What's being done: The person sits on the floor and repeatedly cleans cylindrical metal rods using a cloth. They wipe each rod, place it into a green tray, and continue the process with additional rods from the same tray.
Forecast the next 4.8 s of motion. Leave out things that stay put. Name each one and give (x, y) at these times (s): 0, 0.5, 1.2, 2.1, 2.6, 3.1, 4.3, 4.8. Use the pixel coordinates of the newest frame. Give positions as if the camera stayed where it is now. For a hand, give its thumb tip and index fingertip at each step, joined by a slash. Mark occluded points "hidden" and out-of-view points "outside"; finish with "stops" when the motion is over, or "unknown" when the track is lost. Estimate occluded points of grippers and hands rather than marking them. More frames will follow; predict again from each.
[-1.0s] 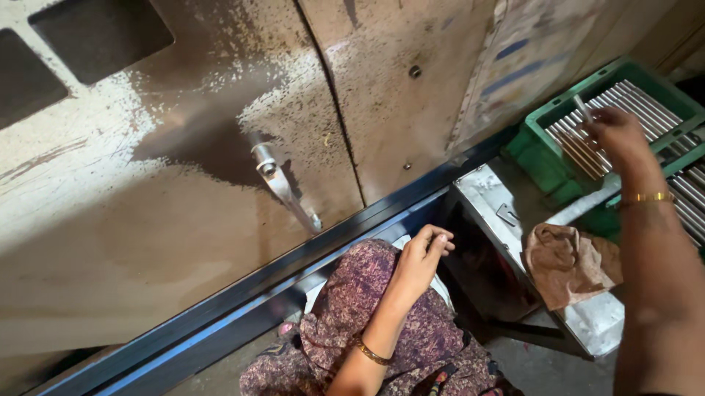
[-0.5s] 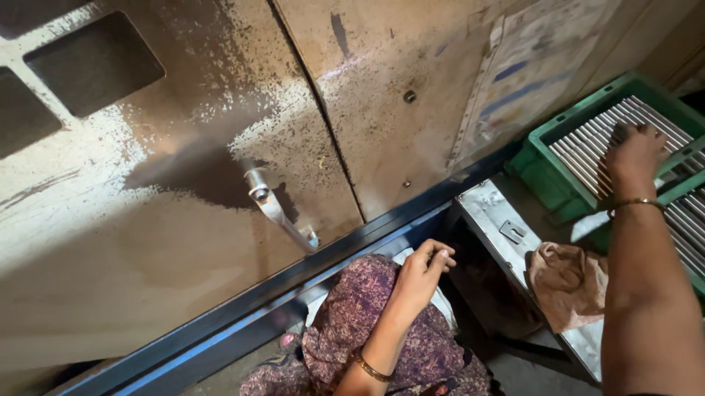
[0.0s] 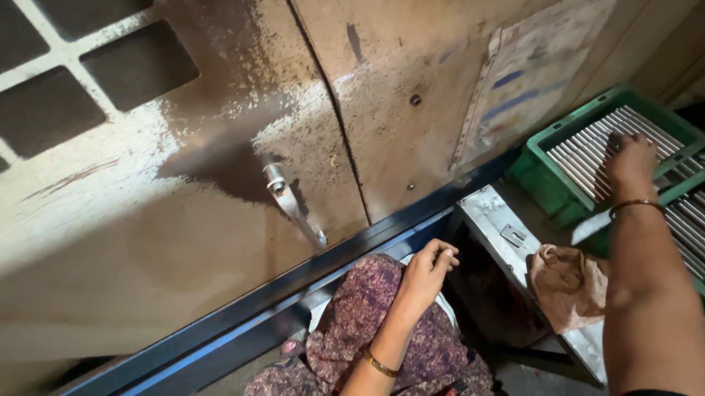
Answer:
stained beige cloth: (568, 286) (568, 286) (605, 308) (467, 264) (442, 271) (452, 272) (475, 278) (439, 283)
left hand: (450, 251)/(453, 252) (441, 270)/(445, 270) (434, 288)/(438, 285) (471, 256)/(464, 231) (432, 237)/(449, 237) (456, 249)/(459, 243) (477, 257)/(481, 251) (441, 266)/(446, 256)
right hand: (611, 143)/(611, 123) (522, 259)/(538, 219) (536, 270)/(550, 277) (460, 286)/(448, 273) (476, 323)/(460, 275) (438, 284)/(445, 281) (655, 263)/(650, 250) (627, 297)/(629, 296)

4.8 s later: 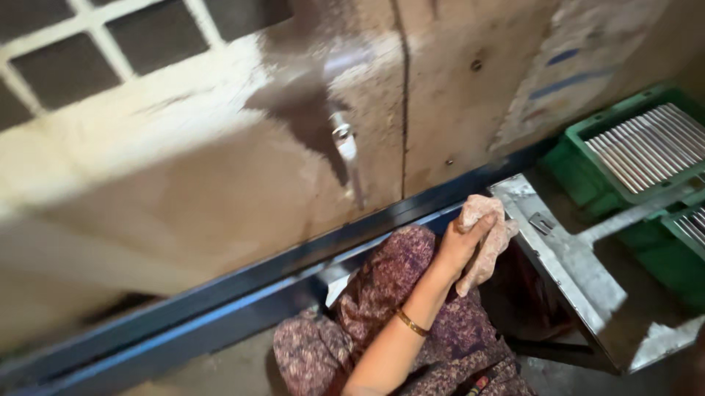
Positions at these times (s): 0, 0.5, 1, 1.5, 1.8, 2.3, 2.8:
stained beige cloth: (487, 236) (420, 261) (358, 308) (265, 374) outside (304, 359) (319, 358)
cylindrical metal rod: hidden hidden (311, 281) (208, 367) (272, 395) (269, 310) (297, 303)
left hand: (491, 219)/(494, 213) (405, 231)/(425, 233) (338, 295)/(344, 284) (237, 365)/(243, 348) outside/(160, 390) (273, 345)/(281, 329) (305, 341)/(314, 328)
right hand: (662, 274)/(663, 274) (608, 239)/(600, 247) (367, 303)/(362, 296) (297, 385)/(281, 380) (317, 386)/(324, 382) (353, 326)/(343, 323) (360, 332)/(351, 313)

